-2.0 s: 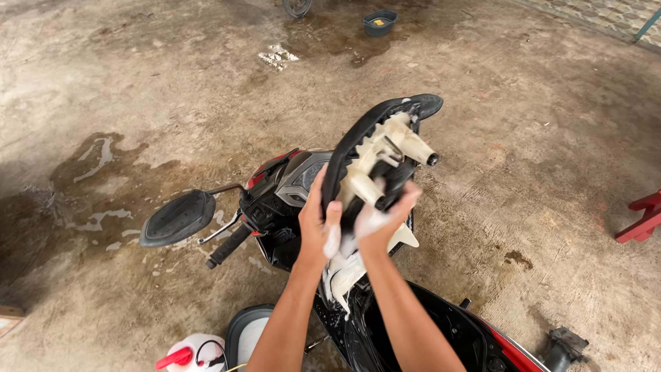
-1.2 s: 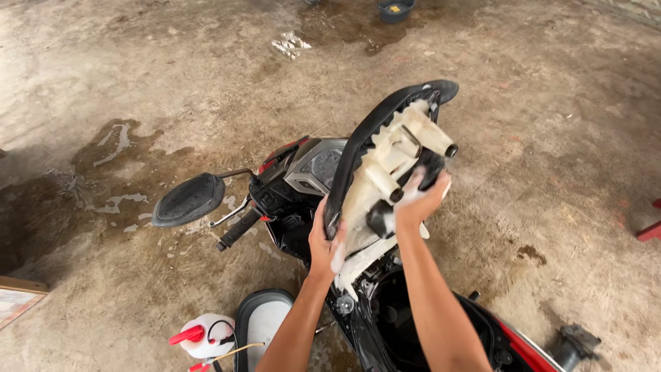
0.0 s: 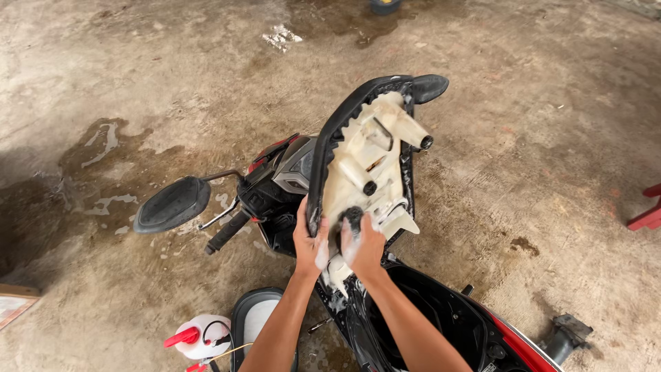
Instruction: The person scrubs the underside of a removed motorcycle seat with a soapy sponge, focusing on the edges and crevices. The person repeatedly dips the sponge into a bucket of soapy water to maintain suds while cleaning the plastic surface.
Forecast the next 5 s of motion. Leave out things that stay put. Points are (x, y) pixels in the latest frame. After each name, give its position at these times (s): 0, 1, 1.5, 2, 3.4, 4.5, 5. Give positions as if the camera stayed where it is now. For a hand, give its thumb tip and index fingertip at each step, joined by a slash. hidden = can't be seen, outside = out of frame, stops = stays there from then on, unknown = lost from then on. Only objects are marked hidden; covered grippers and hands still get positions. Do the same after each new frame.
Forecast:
black sponge: (351, 221) (336, 227) (333, 225) (341, 202) (343, 256) (384, 202) (390, 209)
black motorcycle seat with cream underside: (365, 170) (367, 172) (365, 170) (369, 166) (365, 166) (353, 173) (350, 170)
left hand: (326, 217)/(312, 197) (309, 233)/(314, 193) (304, 237)/(309, 195) (308, 235)/(312, 199) (326, 235)/(312, 217) (323, 204)/(301, 190) (315, 201)/(300, 188)
right hand: (345, 226)/(359, 218) (334, 227)/(335, 223) (326, 229)/(330, 220) (339, 200)/(348, 197) (342, 253)/(349, 246) (401, 165)/(398, 172) (409, 185)/(403, 191)

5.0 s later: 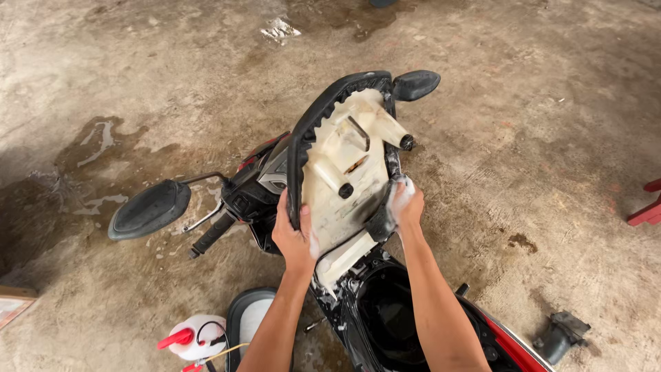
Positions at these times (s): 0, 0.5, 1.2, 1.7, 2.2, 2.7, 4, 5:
black sponge: (386, 209) (379, 199) (415, 169) (389, 157) (396, 172) (381, 170) (398, 174) (391, 178)
black motorcycle seat with cream underside: (341, 170) (347, 174) (353, 184) (351, 181) (350, 180) (345, 179) (350, 182) (351, 182)
right hand: (405, 184)/(399, 190) (397, 176)/(395, 175) (428, 120)/(418, 115) (416, 129)/(422, 115) (431, 163)/(461, 133) (381, 163)/(384, 147) (402, 166)/(429, 148) (399, 166)/(421, 170)

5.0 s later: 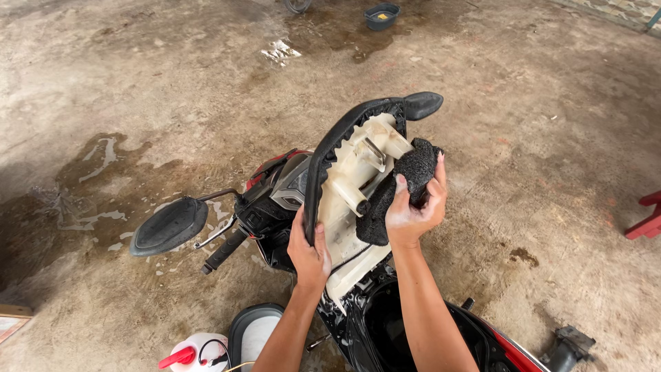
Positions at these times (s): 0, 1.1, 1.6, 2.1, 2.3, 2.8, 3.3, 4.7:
black sponge: (397, 186) (402, 194) (413, 180) (386, 191) (378, 204) (386, 188) (372, 202) (388, 174)
right hand: (405, 174)/(426, 177) (439, 180)/(429, 168) (417, 172)/(421, 170) (403, 140)/(407, 137) (409, 132)/(408, 138) (398, 149)/(413, 137) (400, 137)/(406, 131) (412, 119)/(419, 122)

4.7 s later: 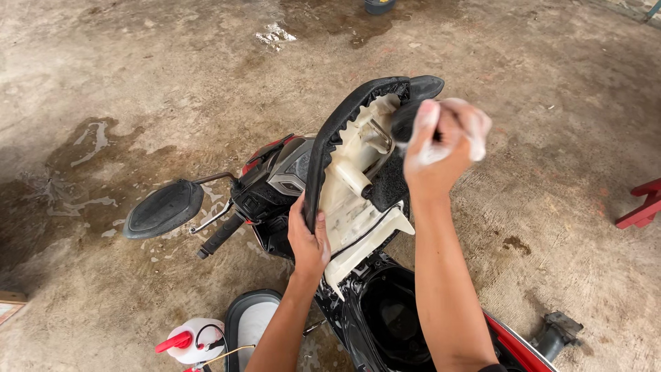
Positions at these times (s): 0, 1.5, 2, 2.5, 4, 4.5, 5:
black sponge: (398, 160) (390, 188) (379, 186) (357, 204) (353, 216) (354, 219) (374, 213)
black motorcycle seat with cream underside: (356, 176) (357, 174) (354, 173) (361, 171) (364, 163) (360, 165) (364, 171)
left hand: (321, 209)/(305, 193) (320, 209)/(305, 193) (317, 208)/(304, 192) (321, 209)/(308, 191) (324, 234)/(304, 206) (317, 220)/(305, 199) (322, 225)/(308, 203)
right hand: (425, 105)/(432, 109) (436, 120)/(424, 119) (397, 153)/(414, 145) (373, 172)/(384, 161) (340, 226)/(362, 199) (361, 200)/(376, 186) (393, 190)/(398, 184)

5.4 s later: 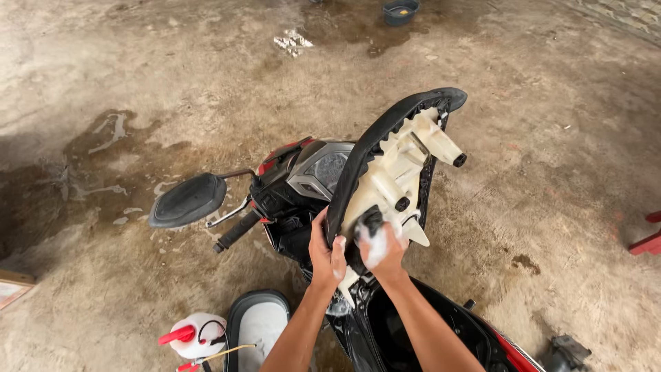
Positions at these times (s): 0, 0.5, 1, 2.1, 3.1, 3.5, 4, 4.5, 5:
black sponge: (366, 232) (347, 222) (407, 212) (419, 173) (413, 206) (414, 188) (423, 222) (438, 213) (445, 207)
black motorcycle seat with cream underside: (388, 184) (381, 181) (385, 190) (387, 195) (389, 206) (390, 208) (394, 209) (398, 208) (394, 202)
left hand: (340, 234)/(327, 209) (333, 233)/(326, 211) (339, 237)/(330, 215) (371, 169)/(364, 143) (372, 182)/(366, 158) (371, 182)/(365, 157) (378, 193)/(370, 165) (380, 193)/(371, 162) (364, 192)/(361, 159)
right hand: (362, 226)/(370, 222) (336, 236)/(352, 230) (436, 168)/(438, 180) (408, 161)/(429, 141) (418, 156)/(438, 159) (399, 178)/(413, 164) (443, 156)/(442, 157) (440, 163)/(445, 149) (379, 215)/(384, 214)

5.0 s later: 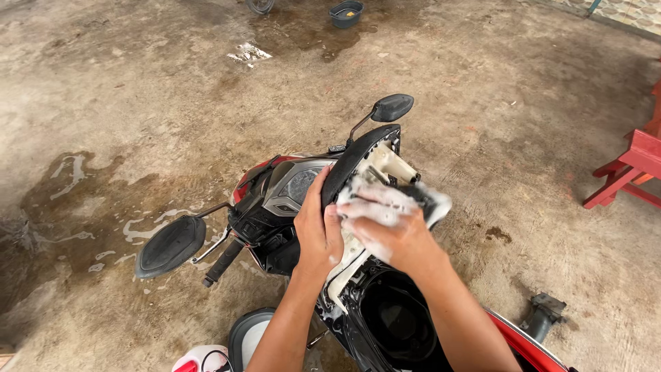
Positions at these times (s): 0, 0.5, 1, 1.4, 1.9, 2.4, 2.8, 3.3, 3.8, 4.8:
black sponge: (408, 202) (381, 185) (379, 210) (347, 214) (340, 254) (352, 224) (322, 246) (330, 275) (327, 224) (321, 269)
black motorcycle seat with cream underside: (360, 205) (359, 208) (368, 197) (366, 189) (357, 190) (343, 185) (351, 182) (351, 186) (351, 176) (348, 175)
left hand: (331, 200)/(324, 168) (333, 209)/(322, 180) (331, 209)/(322, 180) (321, 214)/(320, 176) (324, 224)/(306, 197) (310, 238)/(292, 216) (298, 246)/(299, 213) (295, 249)/(301, 217) (295, 245)/(299, 216) (298, 260)/(296, 233)
right hand: (349, 219)/(354, 218) (395, 175)/(405, 175) (375, 219)/(388, 204) (346, 227)/(357, 214) (328, 269)/(340, 260) (353, 222)/(361, 207) (323, 252)/(333, 242) (319, 290)/(322, 276) (318, 235)/(330, 228) (315, 278)/(321, 272)

